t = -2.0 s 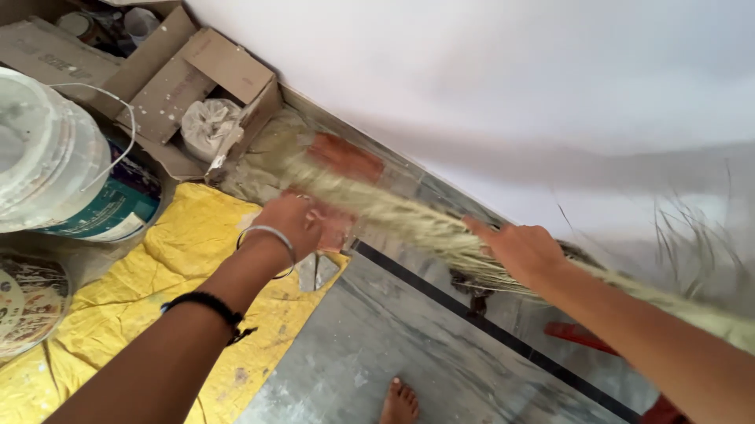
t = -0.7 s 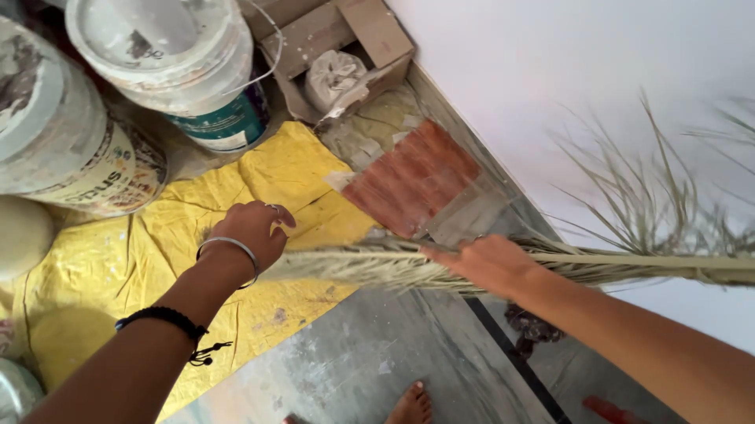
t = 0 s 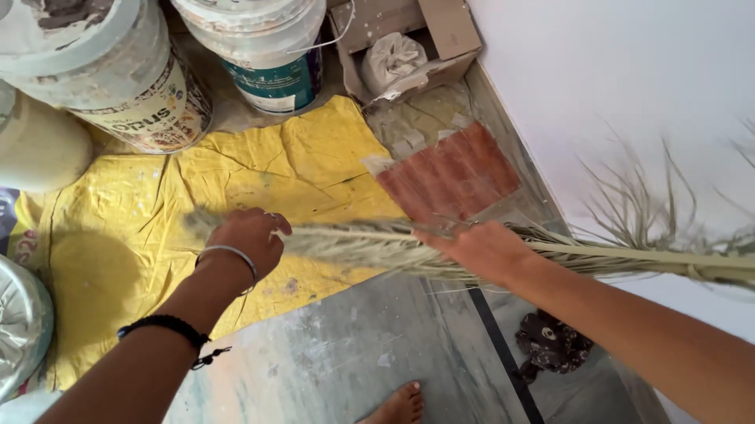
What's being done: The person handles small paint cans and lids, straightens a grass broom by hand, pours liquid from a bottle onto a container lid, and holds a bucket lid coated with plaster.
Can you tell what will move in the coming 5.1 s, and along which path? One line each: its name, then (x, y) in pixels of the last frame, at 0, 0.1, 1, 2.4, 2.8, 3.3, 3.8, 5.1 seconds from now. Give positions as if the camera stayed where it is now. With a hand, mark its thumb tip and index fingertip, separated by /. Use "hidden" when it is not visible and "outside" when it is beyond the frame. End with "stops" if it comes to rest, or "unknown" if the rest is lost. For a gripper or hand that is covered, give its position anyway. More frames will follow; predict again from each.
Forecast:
grass broom: (472, 252) (463, 244) (376, 252) (411, 297) (494, 358) (566, 408) outside outside
left hand: (276, 238)/(285, 232) (270, 244)/(280, 238) (185, 284)/(204, 276) (173, 346)/(191, 331) (253, 352)/(271, 337) (321, 348)/(331, 334) (404, 339)/(417, 329) (512, 336)/(520, 331)
right hand: (459, 247)/(411, 225) (462, 244)/(417, 215) (363, 253)/(343, 216) (398, 304)/(372, 265) (493, 356)/(465, 313) (555, 398)/(536, 342) outside/(550, 383) outside/(731, 401)

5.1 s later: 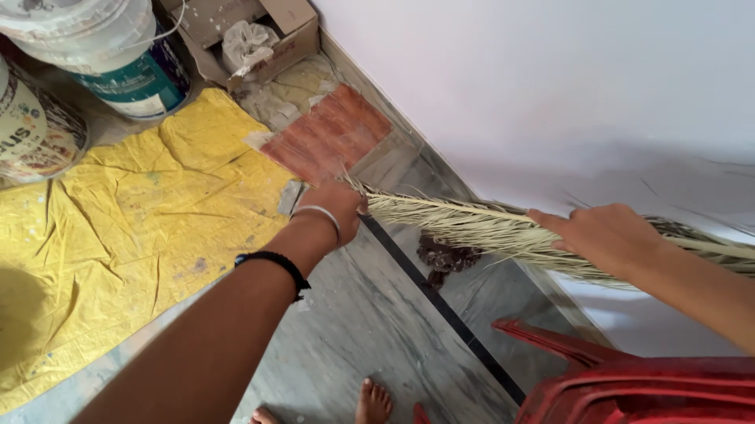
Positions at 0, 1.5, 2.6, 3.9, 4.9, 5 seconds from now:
grass broom: (566, 241) (355, 365) (205, 362) outside outside outside
left hand: (349, 216)/(361, 212) outside outside outside outside outside
right hand: (557, 251)/(535, 210) (325, 380)/(284, 341) (182, 369)/(149, 342) outside outside/(318, 423) outside/(330, 416)

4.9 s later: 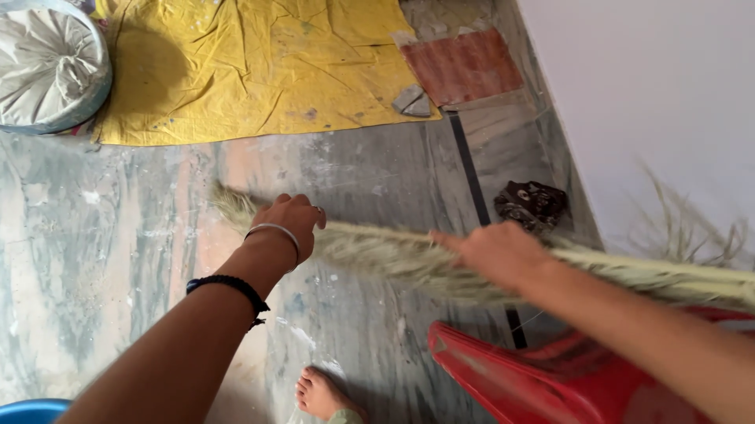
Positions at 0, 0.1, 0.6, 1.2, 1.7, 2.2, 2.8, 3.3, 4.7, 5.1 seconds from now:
grass broom: (484, 266) (509, 270) (602, 372) (461, 375) (389, 391) (318, 346) (269, 372) (267, 340) hidden hidden
left hand: (298, 236)/(321, 227) (308, 241)/(331, 233) (342, 270)/(367, 258) (263, 304)/(293, 285) (205, 309)/(235, 291) (158, 297)/(192, 280) (118, 304)/(154, 283) (99, 308)/(135, 285) (519, 293)/(573, 245) (616, 354)/(675, 318)
right hand: (463, 263)/(432, 234) (474, 261)/(456, 223) (529, 287)/(506, 259) (428, 311)/(412, 270) (388, 320)/(368, 288) (347, 295)/(343, 250) (333, 312)/(321, 274) (319, 280)/(310, 250) outside/(715, 390) outside

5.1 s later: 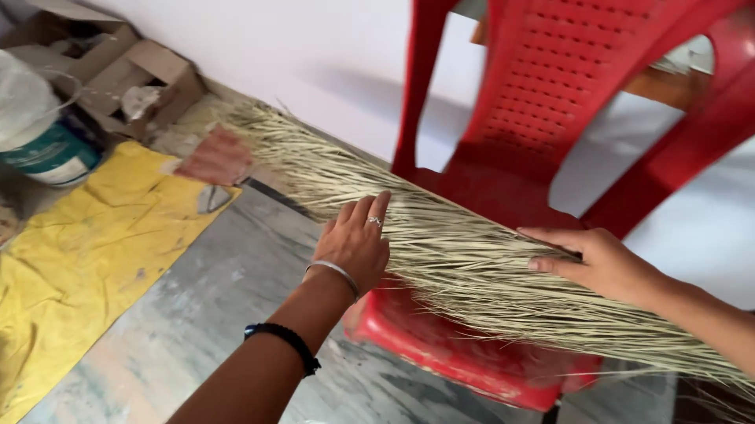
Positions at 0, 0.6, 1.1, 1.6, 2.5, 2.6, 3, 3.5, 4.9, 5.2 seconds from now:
grass broom: (519, 271) (526, 254) (532, 249) hidden hidden hidden hidden hidden hidden hidden
left hand: (380, 243)/(382, 194) (429, 250)/(431, 213) (439, 247)/(435, 216) (248, 130)/(245, 73) unknown
right hand: (530, 266)/(514, 227) (536, 273)/(532, 244) (543, 269)/(540, 243) (296, 142)/(274, 115) unknown

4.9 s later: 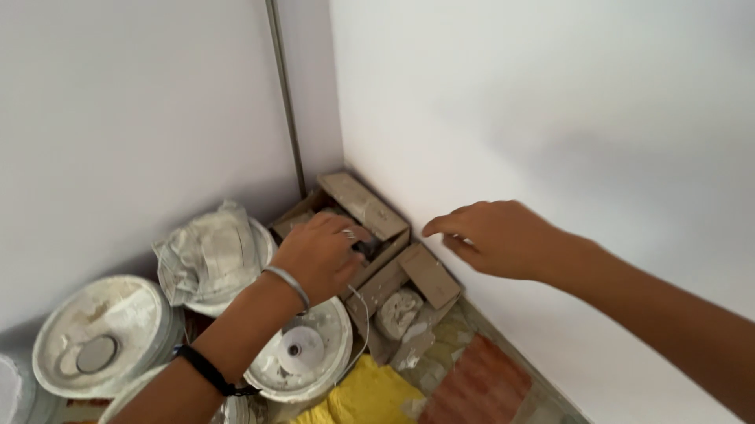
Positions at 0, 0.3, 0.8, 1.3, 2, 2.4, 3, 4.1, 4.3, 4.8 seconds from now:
large white paint bucket with teal label: (297, 350) (297, 350) (322, 333) (334, 345) (338, 347) (344, 351) (354, 361) outside outside outside
translucent plastic bottle: (300, 350) (300, 350) (300, 350) (340, 344) (347, 350) (349, 354) (359, 367) outside outside outside
left hand: (354, 260)/(361, 240) (311, 304)/(312, 292) (288, 349)/(267, 339) (285, 353)/(271, 365) (293, 357)/(278, 370) (295, 358)/(281, 373) (301, 370)/(286, 386) outside outside outside
right hand: (447, 244)/(423, 235) (398, 288)/(386, 282) (376, 317)/(381, 312) (384, 324)/(388, 318) (390, 327)/(391, 318) (396, 330)/(397, 323) (405, 337)/(404, 332) (393, 397)/(389, 390) outside/(374, 417) outside

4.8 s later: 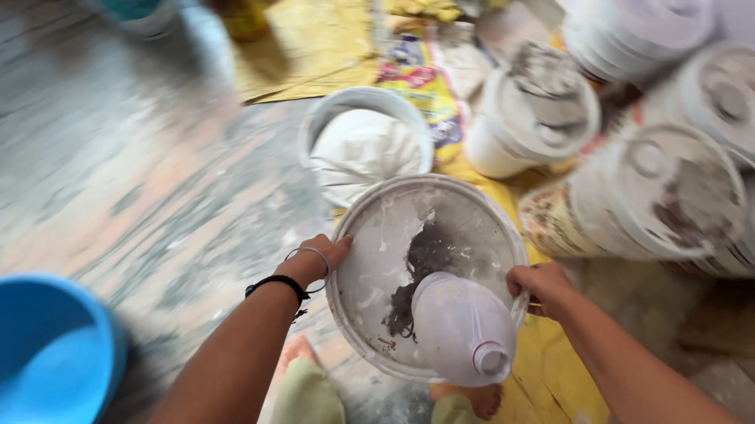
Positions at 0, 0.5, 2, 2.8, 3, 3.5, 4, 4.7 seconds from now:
large white paint bucket with teal label: (426, 277) (299, 266) (102, 91) (64, 39) (61, 35) (81, 44) (86, 40) outside
translucent plastic bottle: (462, 329) (336, 303) (131, 109) (89, 64) (87, 59) (108, 66) (112, 66) outside
left hand: (351, 237)/(328, 254) (206, 236)/(185, 272) outside/(30, 117) outside outside outside/(9, 59) outside/(14, 57) outside
right hand: (511, 284)/(517, 286) (378, 237)/(384, 240) (176, 67)/(186, 71) (130, 19)/(140, 23) (127, 17)/(137, 22) (142, 23)/(154, 31) (145, 20)/(158, 27) outside

